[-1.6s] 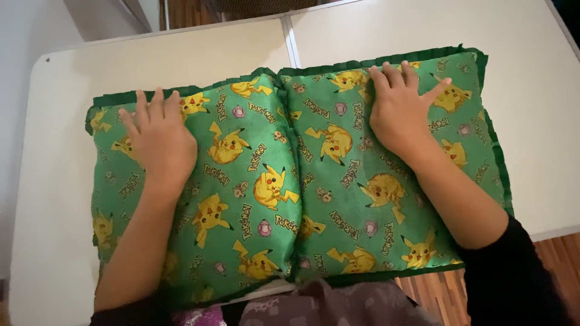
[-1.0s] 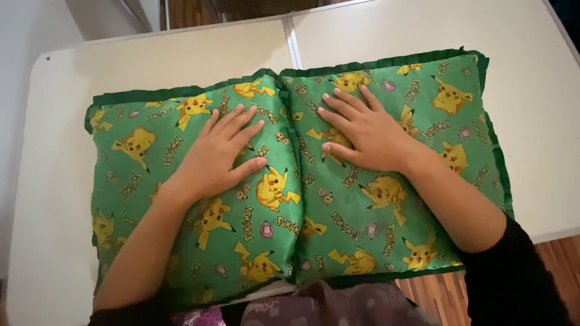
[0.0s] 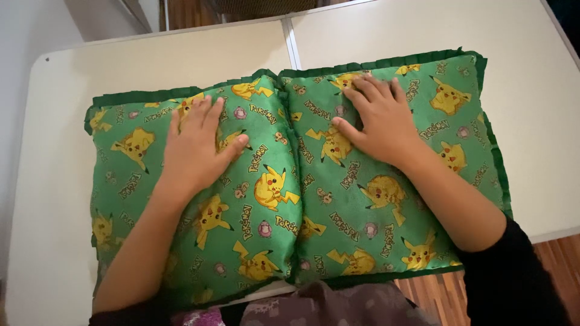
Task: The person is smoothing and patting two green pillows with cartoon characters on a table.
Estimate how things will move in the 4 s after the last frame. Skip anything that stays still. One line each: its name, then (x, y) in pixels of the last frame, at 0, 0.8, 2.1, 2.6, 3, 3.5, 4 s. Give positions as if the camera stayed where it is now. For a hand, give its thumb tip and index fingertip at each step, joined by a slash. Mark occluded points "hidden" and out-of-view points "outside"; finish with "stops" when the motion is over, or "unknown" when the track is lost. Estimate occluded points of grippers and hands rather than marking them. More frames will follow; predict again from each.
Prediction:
left hand: (244, 139)/(218, 98) (230, 138)/(194, 104) (246, 138)/(234, 101) (264, 158)/(253, 118) (236, 131)/(213, 103) (184, 118)/(172, 99) (230, 127)/(215, 92)
right hand: (336, 122)/(348, 89) (345, 112)/(359, 84) (331, 102)/(341, 60) (313, 143)/(312, 106) (331, 116)/(341, 87) (349, 102)/(360, 79) (359, 87)/(363, 53)

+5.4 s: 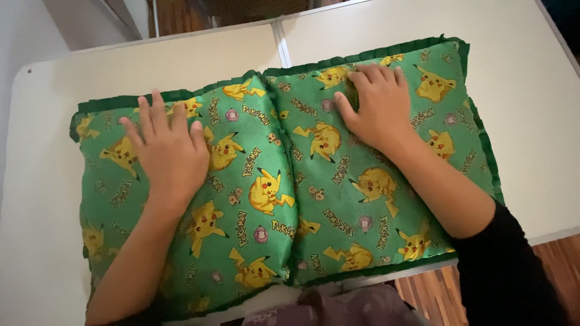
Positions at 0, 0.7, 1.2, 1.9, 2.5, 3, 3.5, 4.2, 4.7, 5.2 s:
left hand: (196, 126)/(180, 105) (266, 174)/(261, 132) (250, 152)/(230, 114) (223, 133)/(205, 108) (261, 169)/(255, 129) (244, 148)/(224, 112) (200, 127)/(190, 107) (258, 168)/(255, 134) (243, 148)/(223, 113) (218, 132)/(193, 105)
right hand: (339, 97)/(353, 75) (312, 154)/(302, 114) (317, 129)/(323, 95) (332, 106)/(349, 78) (310, 145)/(305, 106) (313, 131)/(318, 97) (356, 95)/(354, 79) (310, 152)/(300, 114) (307, 147)/(305, 109) (325, 113)/(335, 85)

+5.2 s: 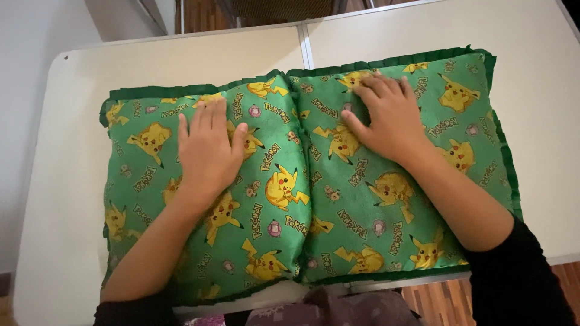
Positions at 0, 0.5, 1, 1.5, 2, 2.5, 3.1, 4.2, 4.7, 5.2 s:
left hand: (242, 127)/(220, 99) (262, 135)/(205, 80) (283, 167)/(272, 120) (266, 144)/(240, 105) (263, 143)/(238, 105) (241, 127)/(217, 103) (282, 171)/(279, 132) (254, 134)/(224, 104) (261, 133)/(242, 92) (283, 173)/(279, 134)
right hand: (346, 114)/(358, 87) (342, 115)/(349, 78) (325, 159)/(320, 119) (336, 135)/(346, 99) (343, 122)/(356, 92) (343, 116)/(351, 82) (326, 165)/(316, 123) (350, 113)/(365, 89) (347, 111)/(359, 71) (328, 161)/(322, 121)

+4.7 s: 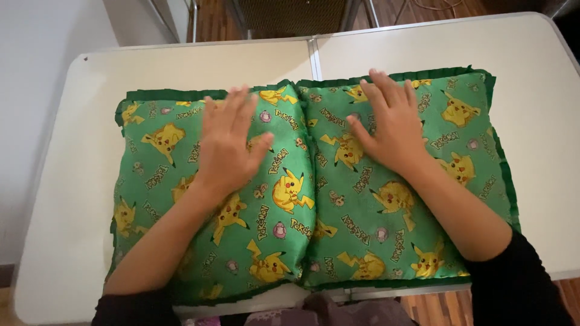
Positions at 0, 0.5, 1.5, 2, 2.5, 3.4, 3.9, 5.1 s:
left hand: (269, 135)/(254, 96) (288, 175)/(286, 137) (270, 145)/(252, 109) (284, 151)/(262, 99) (288, 173)/(284, 131) (267, 136)/(230, 105) (285, 163)/(276, 123) (282, 162)/(276, 122)
right hand: (351, 118)/(363, 81) (331, 165)/(326, 127) (353, 121)/(368, 98) (342, 131)/(357, 87) (332, 159)/(331, 122) (356, 119)/(371, 97) (336, 164)/(330, 127) (354, 127)/(373, 97)

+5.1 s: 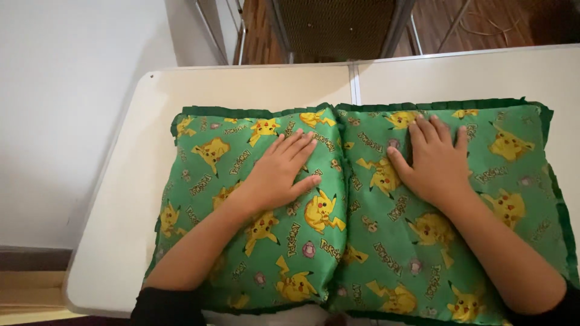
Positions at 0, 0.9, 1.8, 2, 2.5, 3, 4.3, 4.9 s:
left hand: (318, 180)/(314, 141) (319, 192)/(316, 151) (318, 191)/(315, 150) (317, 190)/(315, 150) (317, 192)/(315, 152) (319, 192)/(316, 151) (319, 184)/(316, 146) (251, 87)/(128, 10)
right hand: (392, 151)/(415, 122) (364, 183)/(361, 144) (367, 172)/(372, 139) (366, 172)/(372, 138) (367, 173)/(372, 139) (367, 177)/(368, 145) (366, 177)/(367, 148) (371, 176)/(372, 146)

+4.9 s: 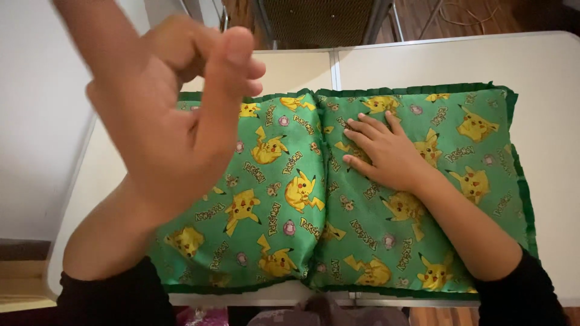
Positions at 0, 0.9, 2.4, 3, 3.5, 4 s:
left hand: (214, 57)/outside (294, 153)/(289, 119) (292, 167)/(295, 133) (292, 167)/(295, 133) (293, 163)/(294, 131) (292, 157)/(286, 123)
right hand: (347, 160)/(348, 132) (346, 155)/(351, 124) (341, 161)/(342, 128) (340, 160)/(342, 128) (346, 151)/(353, 123) (353, 143)/(367, 115)

